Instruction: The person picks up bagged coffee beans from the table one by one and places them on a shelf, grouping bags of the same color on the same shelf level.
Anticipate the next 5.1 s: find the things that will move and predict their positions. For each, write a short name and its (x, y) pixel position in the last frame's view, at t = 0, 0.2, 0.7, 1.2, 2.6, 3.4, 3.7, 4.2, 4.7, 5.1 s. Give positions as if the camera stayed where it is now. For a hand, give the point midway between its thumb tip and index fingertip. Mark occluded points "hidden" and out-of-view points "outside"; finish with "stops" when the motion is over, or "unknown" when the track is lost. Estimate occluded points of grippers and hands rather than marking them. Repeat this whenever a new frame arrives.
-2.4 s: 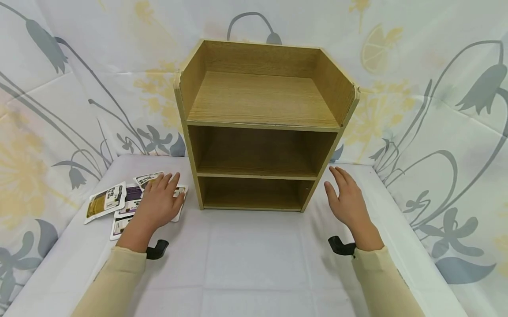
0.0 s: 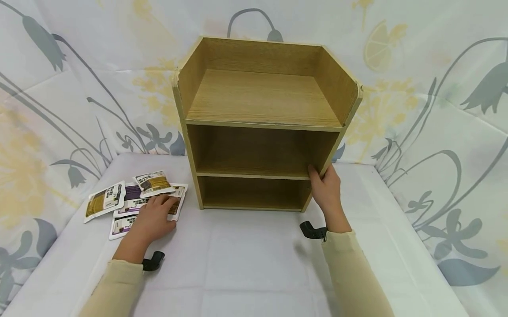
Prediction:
brown and white coffee bag: (171, 201) (172, 201) (171, 200) (169, 194) (170, 189) (164, 178) (160, 174) (154, 167) (165, 159) (176, 149)
left hand: (179, 208) (178, 209) (180, 208) (180, 201) (162, 185) (151, 179) (147, 173) (136, 168) (143, 161) (153, 150)

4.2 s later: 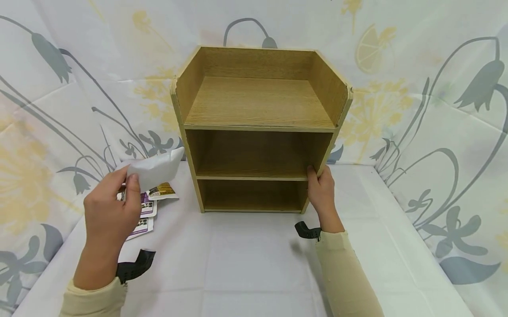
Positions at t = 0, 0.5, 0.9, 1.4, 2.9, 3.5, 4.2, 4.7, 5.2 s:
brown and white coffee bag: (154, 170) (163, 161) (173, 152) (191, 136) (263, 118) (279, 115) (285, 112) (287, 107) (288, 104)
left hand: (137, 171) (143, 164) (152, 153) (170, 137) (247, 120) (281, 127) (295, 122) (299, 117) (302, 115)

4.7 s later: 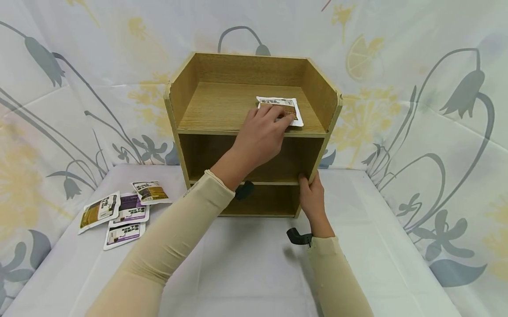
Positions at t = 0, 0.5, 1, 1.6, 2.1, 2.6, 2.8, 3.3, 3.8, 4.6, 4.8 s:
left hand: (291, 121) (294, 120) (292, 123) (278, 133) (262, 147) (244, 161) (239, 166) (221, 175) (199, 178) (181, 185) (180, 186)

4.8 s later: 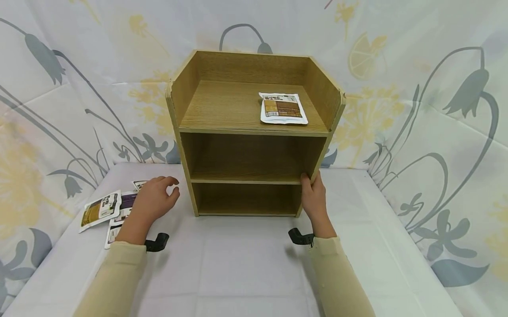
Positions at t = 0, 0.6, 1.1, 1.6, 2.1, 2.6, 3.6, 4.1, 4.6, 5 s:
yellow and white coffee bag: (141, 186) (141, 186) (149, 189) (151, 190) (153, 188) (159, 184) (158, 184) (162, 180) (163, 174) (169, 166)
left hand: (181, 185) (178, 189) (175, 194) (174, 192) (170, 186) (168, 181) (161, 181) (165, 176) (168, 172) (171, 163)

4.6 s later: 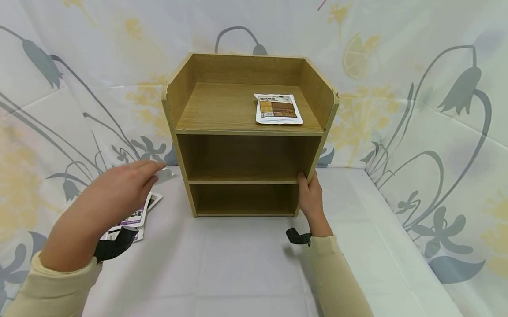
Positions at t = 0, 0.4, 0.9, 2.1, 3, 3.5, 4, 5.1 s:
yellow and white coffee bag: (160, 175) (164, 167) (170, 158) (209, 129) (216, 121) (216, 114) (218, 110) (218, 108)
left hand: (165, 173) (167, 164) (168, 156) (205, 129) (227, 129) (229, 120) (232, 116) (223, 126)

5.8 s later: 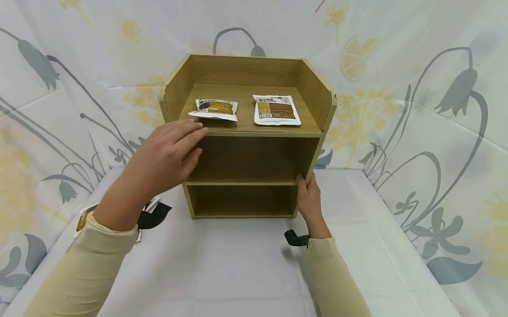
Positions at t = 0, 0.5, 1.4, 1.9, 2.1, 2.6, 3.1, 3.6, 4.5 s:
left hand: (207, 140) (197, 153) (172, 168) (165, 174) (162, 178) (158, 185) (152, 196) (149, 204) (142, 222)

